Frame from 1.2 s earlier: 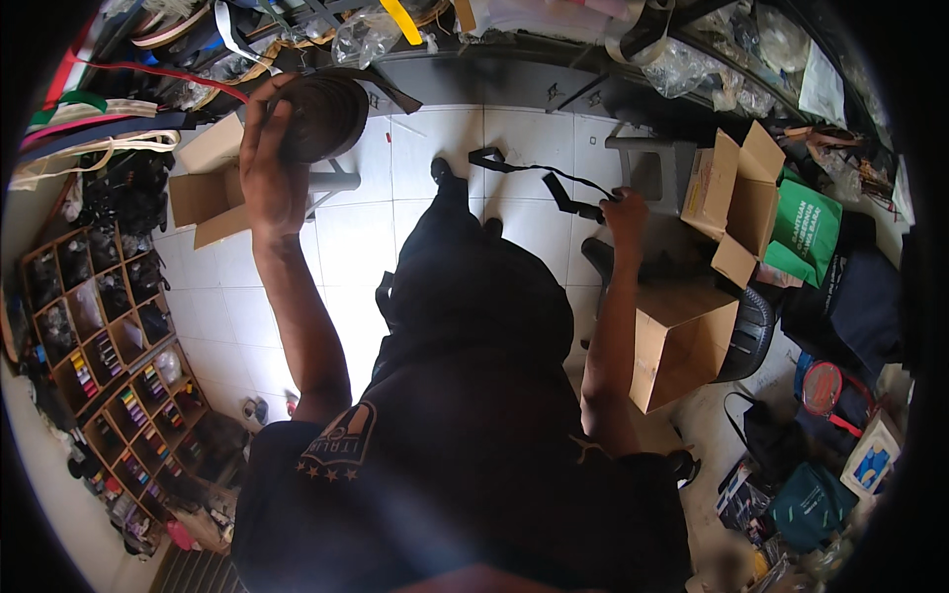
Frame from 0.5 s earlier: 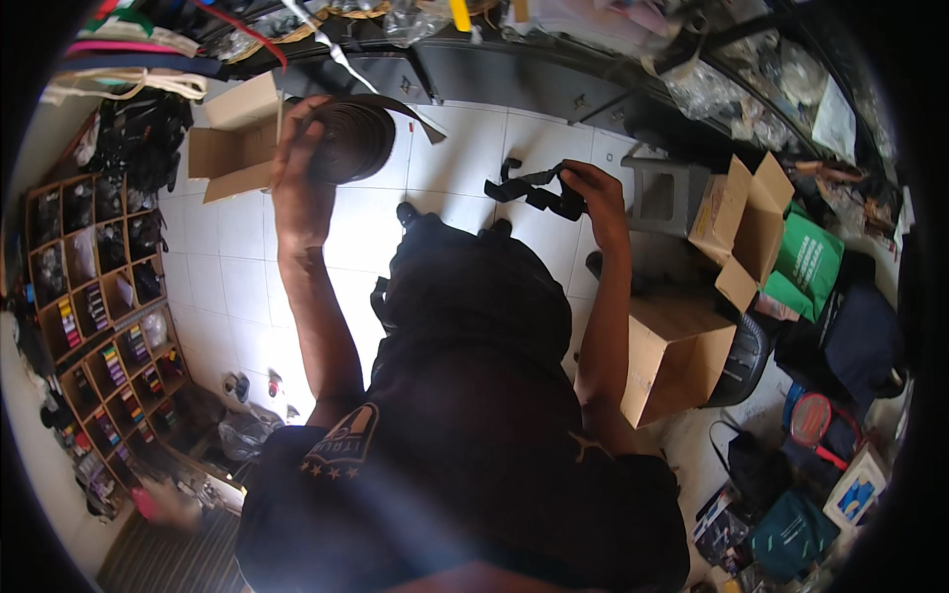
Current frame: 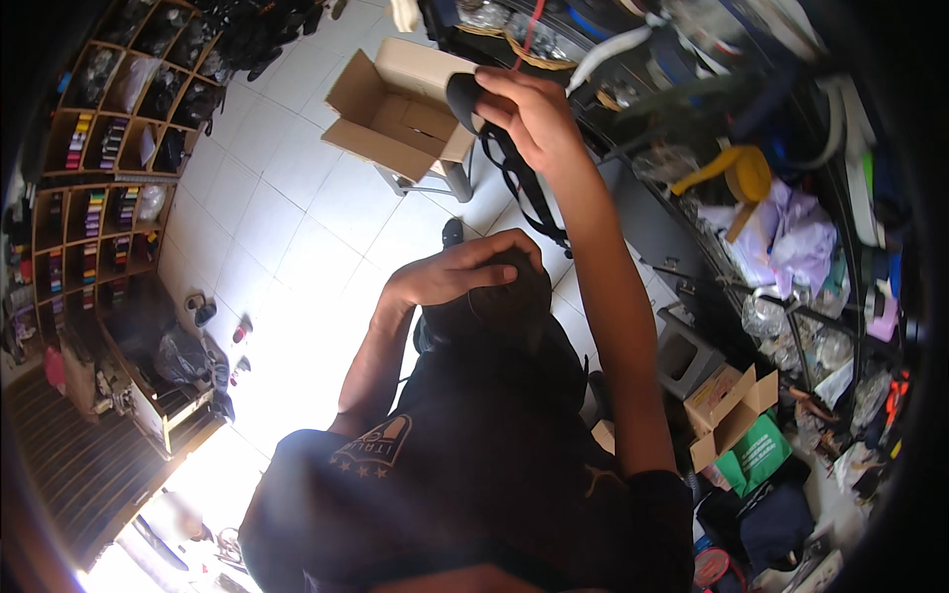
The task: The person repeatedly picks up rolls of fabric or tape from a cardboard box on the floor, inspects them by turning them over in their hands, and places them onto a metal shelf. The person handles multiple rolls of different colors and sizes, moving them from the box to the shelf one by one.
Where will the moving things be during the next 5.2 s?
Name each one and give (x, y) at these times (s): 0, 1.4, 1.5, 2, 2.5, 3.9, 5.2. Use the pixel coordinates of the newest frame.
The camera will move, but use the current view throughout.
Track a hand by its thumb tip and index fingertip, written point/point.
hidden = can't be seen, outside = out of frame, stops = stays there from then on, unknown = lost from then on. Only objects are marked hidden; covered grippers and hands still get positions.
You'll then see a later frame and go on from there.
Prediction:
dark brown webbing roll: (501, 294) (628, 215) (657, 227) (717, 328) (746, 319) (892, 272) (877, 295)
loose black strap: (507, 160) (447, 145) (447, 145) (447, 145) (447, 145) hidden hidden
left hand: (521, 276)/(540, 268) (634, 192)/(639, 185) (656, 206)/(654, 199) (713, 328)/(709, 295) (752, 305)/(742, 295) (878, 272)/(887, 251) (880, 289)/(890, 247)
right hand: (489, 77)/(482, 72) (690, 290)/(692, 283) (684, 301)/(690, 295) (721, 347)/(732, 340) (762, 337)/(766, 329) (878, 270)/(895, 290) (864, 295)/(883, 313)

